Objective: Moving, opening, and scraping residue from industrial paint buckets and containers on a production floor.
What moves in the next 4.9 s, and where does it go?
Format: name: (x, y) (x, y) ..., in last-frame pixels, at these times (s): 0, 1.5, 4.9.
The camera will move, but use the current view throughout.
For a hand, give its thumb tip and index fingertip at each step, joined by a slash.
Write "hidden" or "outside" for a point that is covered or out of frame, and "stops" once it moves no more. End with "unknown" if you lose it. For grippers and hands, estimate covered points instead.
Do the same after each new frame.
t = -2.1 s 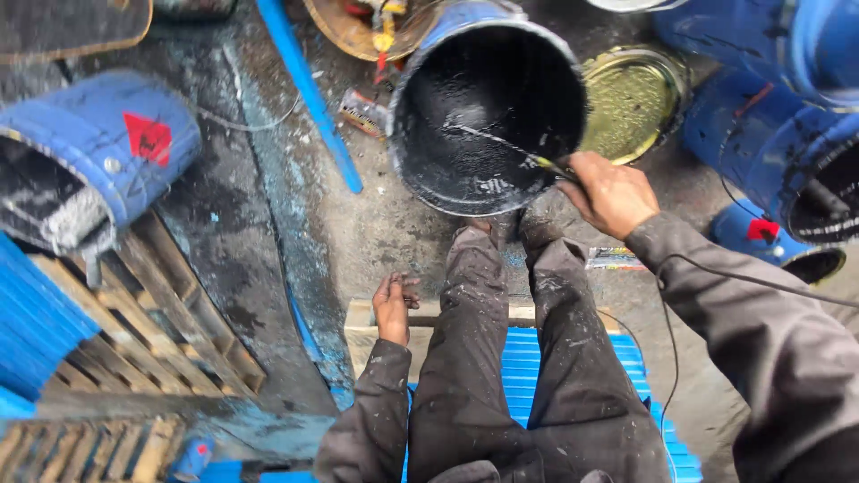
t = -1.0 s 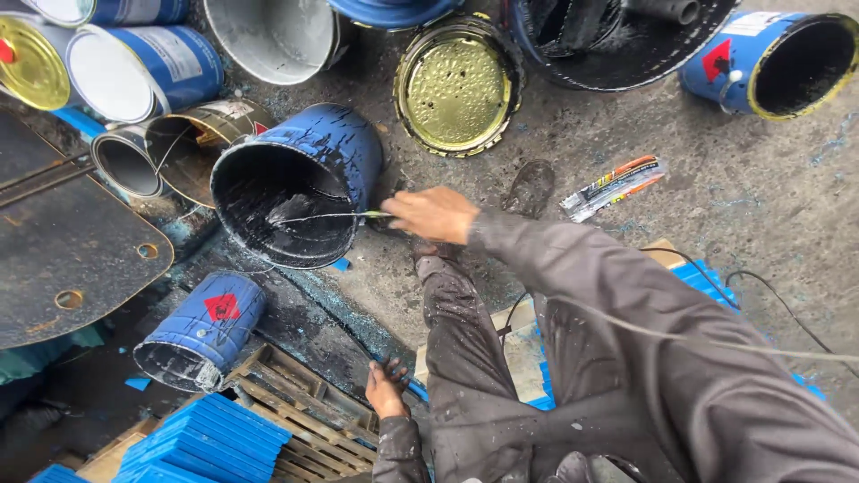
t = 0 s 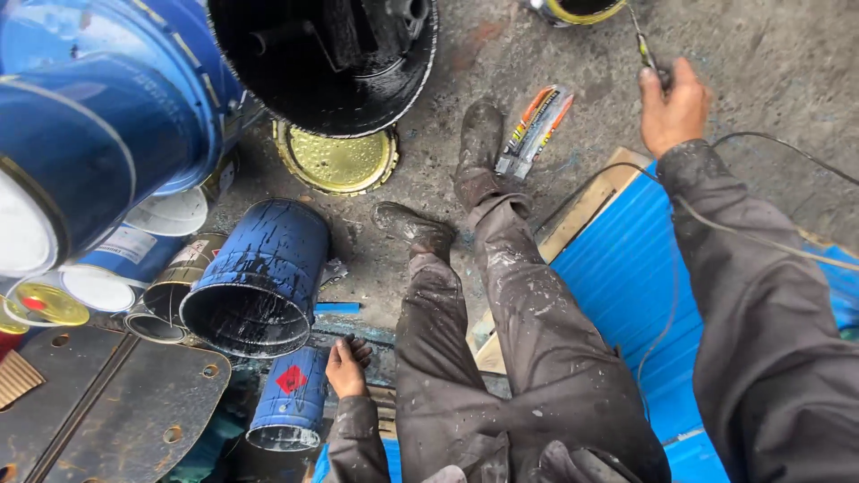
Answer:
yellow-handled paint roller: (642, 44) (536, 103) (536, 103)
small blue can with white lid: (74, 161) (74, 161) (578, 189)
left hand: (345, 338)/(356, 335) (308, 290)/(314, 283) (317, 310)/(323, 305)
right hand: (648, 69)/(656, 65) (605, 150)/(624, 134) (580, 272)/(608, 261)

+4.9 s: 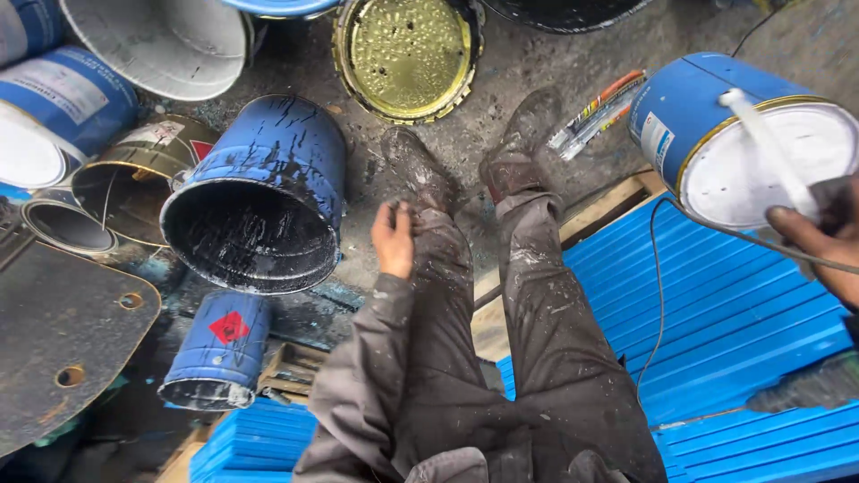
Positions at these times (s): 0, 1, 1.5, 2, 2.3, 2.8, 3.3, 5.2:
small blue can with white lid: (738, 141) (608, 163) stops
blue bucket lid with gold underside: (285, 5) (285, 5) (266, 6) outside outside outside outside outside
left hand: (403, 203)/(408, 200) (286, 42)/(289, 42) (304, 24)/(315, 25) (289, 28)/(296, 27) (306, 18)/(317, 22) (287, 1)/(315, 24) outside/(305, 13) (274, 30)/(291, 40)
right hand: (761, 211)/(781, 208) (673, 218)/(676, 208) (609, 105)/(608, 102) outside outside outside outside unknown

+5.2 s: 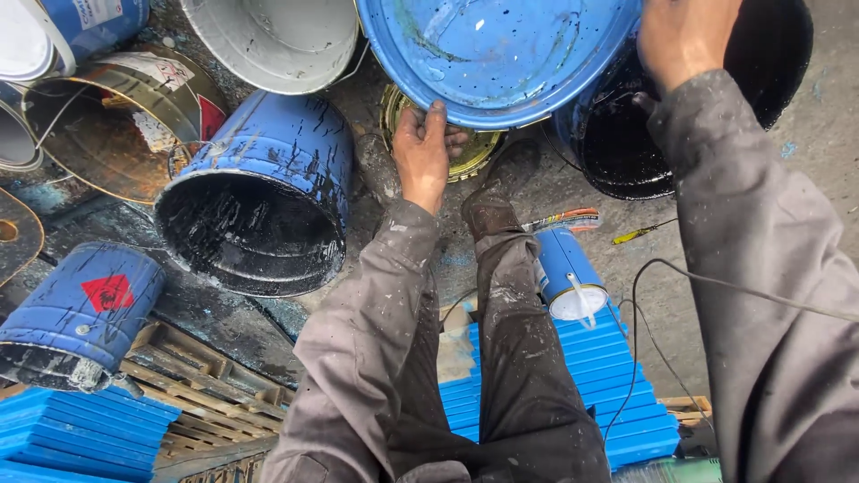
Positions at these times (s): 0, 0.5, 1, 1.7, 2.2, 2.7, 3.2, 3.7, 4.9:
blue bucket lid with gold underside: (497, 47) (510, 59) (483, 71) (502, 46) (457, 42) (208, 123) (263, 120) outside outside
left hand: (439, 103)/(443, 112) (420, 106)/(406, 99) (402, 111)/(391, 118) (393, 117)/(397, 119) (350, 107)/(366, 117) (334, 194)/(360, 175) (375, 263)/(392, 255) (382, 253)/(400, 246) (424, 131)/(436, 121)

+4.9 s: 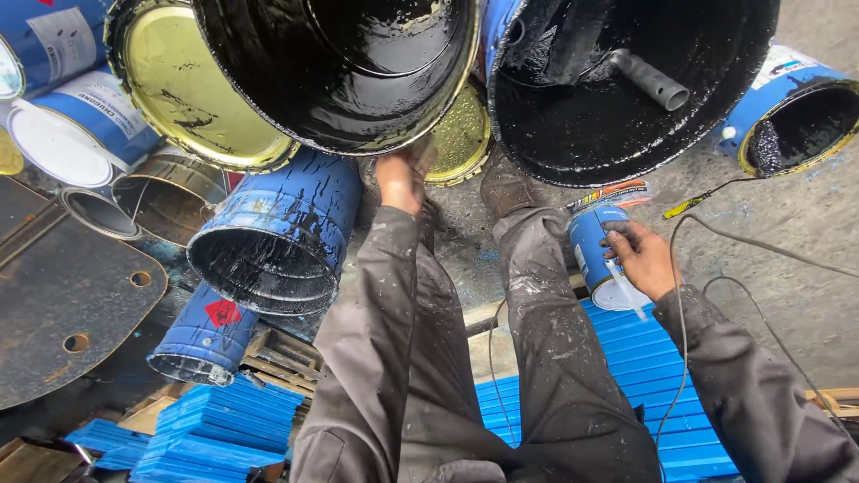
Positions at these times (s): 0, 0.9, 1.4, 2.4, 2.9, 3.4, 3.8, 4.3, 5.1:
large blue bucket with red handle grip: (342, 56) (342, 56) (342, 56) (342, 56) (318, 22) outside outside (388, 14) (667, 377)
large blue bucket holding paint rollers: (631, 74) (631, 74) (631, 74) (597, 51) (637, 61) (678, 70) stops
left hand: (391, 140)/(403, 126) (441, 122)/(442, 110) (432, 119)/(428, 104) (436, 121)/(432, 109) (438, 129)/(432, 109) (423, 131)/(424, 121) (366, 156)/(392, 151) (292, 68)/(319, 108) outside
right hand: (611, 236)/(606, 229) outside outside outside unknown

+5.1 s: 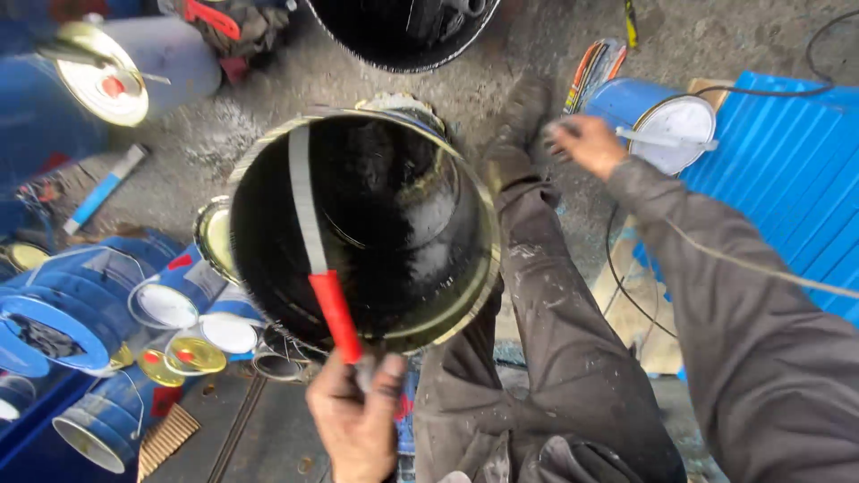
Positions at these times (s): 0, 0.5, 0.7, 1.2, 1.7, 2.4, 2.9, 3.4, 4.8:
large blue bucket with red handle grip: (362, 231) (583, 199) (686, 111) outside outside (712, 0) (695, 11) (690, 11) (735, 54)
left hand: (397, 360)/(382, 369) (750, 445)/(705, 423) outside outside outside/(830, 164) (814, 196)/(748, 204) (806, 193)/(741, 208) (806, 186)/(743, 200) outside/(811, 243)
right hand: (554, 131)/(548, 131) (538, 91)/(524, 89) (583, 65)/(565, 67) (745, 108)/(709, 116) (783, 146)/(739, 153) (781, 194)/(746, 197) (782, 205)/(748, 215) (779, 209)/(746, 222) (771, 224)/(750, 233)

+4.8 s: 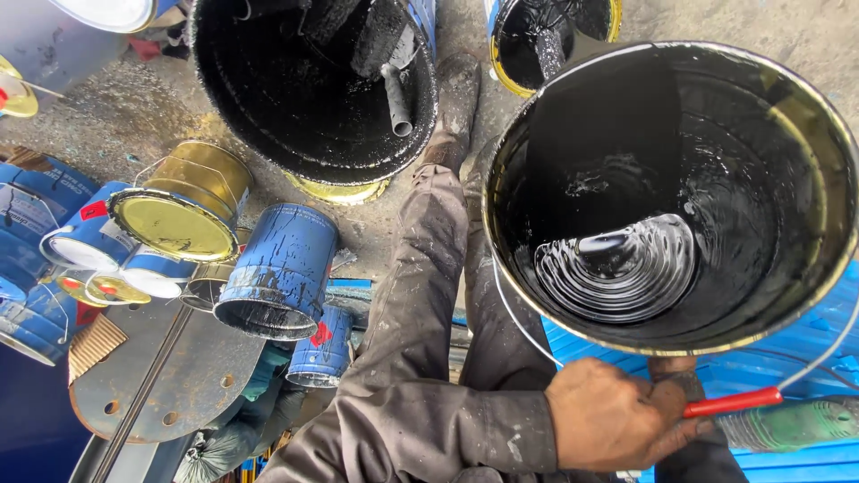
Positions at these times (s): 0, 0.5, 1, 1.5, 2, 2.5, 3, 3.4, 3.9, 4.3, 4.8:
blue bucket lid with gold underside: (174, 225) (174, 225) (174, 225) (174, 225) (174, 225) (174, 225) (174, 225) (174, 225) (174, 225) (174, 225) (217, 237)
large blue bucket with red handle grip: (668, 199) (718, 249) (629, 206) (311, 368) (139, 299) (172, 253) (152, 253) (160, 247) (194, 231) (178, 257) (178, 257)
left hand: (700, 437)/(641, 415) outside/(699, 481) outside/(662, 477) (367, 434)/(370, 428) (177, 306)/(189, 301) (168, 250)/(180, 255) (160, 273)/(168, 267) (179, 277)/(188, 282) (217, 222)/(198, 219) (270, 259)/(265, 256) (266, 232)/(267, 221)
right hand: (686, 306)/(669, 306) (725, 256)/(709, 254) (719, 202)/(706, 199) (664, 229)/(653, 222) (643, 270)/(639, 262) (617, 267)/(616, 259) (611, 246)/(607, 237) (612, 241)/(612, 231) (600, 220)/(599, 213) (583, 227)/(582, 219) (519, 289)/(519, 276)

